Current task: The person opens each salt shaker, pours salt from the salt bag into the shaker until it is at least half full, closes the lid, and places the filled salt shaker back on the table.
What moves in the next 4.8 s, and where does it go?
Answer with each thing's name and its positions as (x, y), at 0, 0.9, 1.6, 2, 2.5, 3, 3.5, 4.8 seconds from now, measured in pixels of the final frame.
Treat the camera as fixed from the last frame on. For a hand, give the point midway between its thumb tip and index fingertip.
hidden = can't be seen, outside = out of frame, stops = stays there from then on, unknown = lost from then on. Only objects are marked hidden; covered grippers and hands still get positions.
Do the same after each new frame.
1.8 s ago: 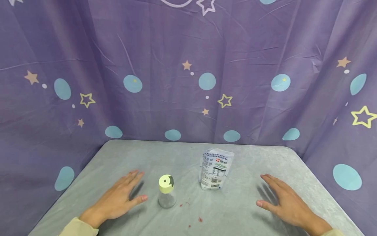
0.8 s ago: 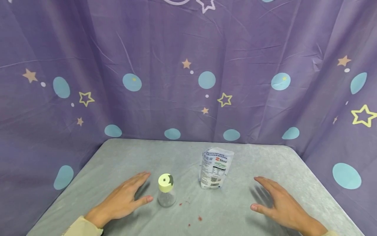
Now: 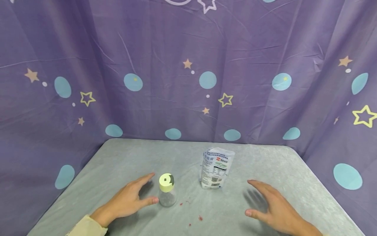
clear salt shaker jar: (167, 197) (167, 197) (167, 197) (167, 197) (169, 199) (172, 203) (175, 206) (186, 214)
pale yellow-green shaker lid: (167, 182) (167, 182) (166, 182) (167, 182) (168, 185) (172, 188) (175, 191) (187, 199)
left hand: (152, 186) (159, 192) (164, 192) (165, 193) (168, 196) (171, 199) (175, 202) (185, 213)
right hand: (242, 196) (238, 198) (237, 198) (237, 198) (237, 199) (237, 200) (235, 200) (230, 202)

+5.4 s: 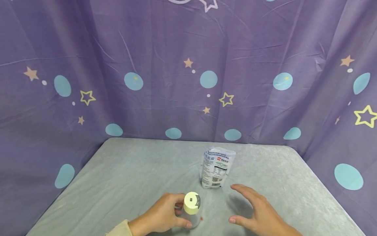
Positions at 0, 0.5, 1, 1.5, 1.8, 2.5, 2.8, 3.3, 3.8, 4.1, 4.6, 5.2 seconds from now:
clear salt shaker jar: (191, 217) (195, 219) (198, 220) stops
pale yellow-green shaker lid: (192, 202) (196, 204) (199, 205) (203, 206) (204, 207) (204, 206) (204, 206) (206, 206) (208, 206) stops
left hand: (190, 216) (193, 217) (196, 218) (200, 220) (201, 219) (202, 219) (201, 219) (201, 221) stops
right hand: (226, 202) (220, 203) (215, 205) (209, 207) (204, 206) (197, 206) (197, 206) (198, 206) (201, 206) stops

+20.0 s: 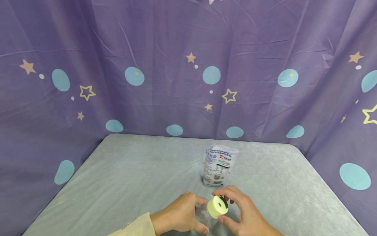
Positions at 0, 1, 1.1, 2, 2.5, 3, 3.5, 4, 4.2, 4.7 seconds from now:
pale yellow-green shaker lid: (218, 206) (218, 206) (219, 205) (221, 203) (223, 201) (225, 201) (229, 200) (233, 200) (236, 199) (242, 199)
right hand: (211, 205) (212, 205) (212, 205) (214, 201) (216, 201) (218, 199) (221, 199) (227, 199) (229, 199) (235, 200)

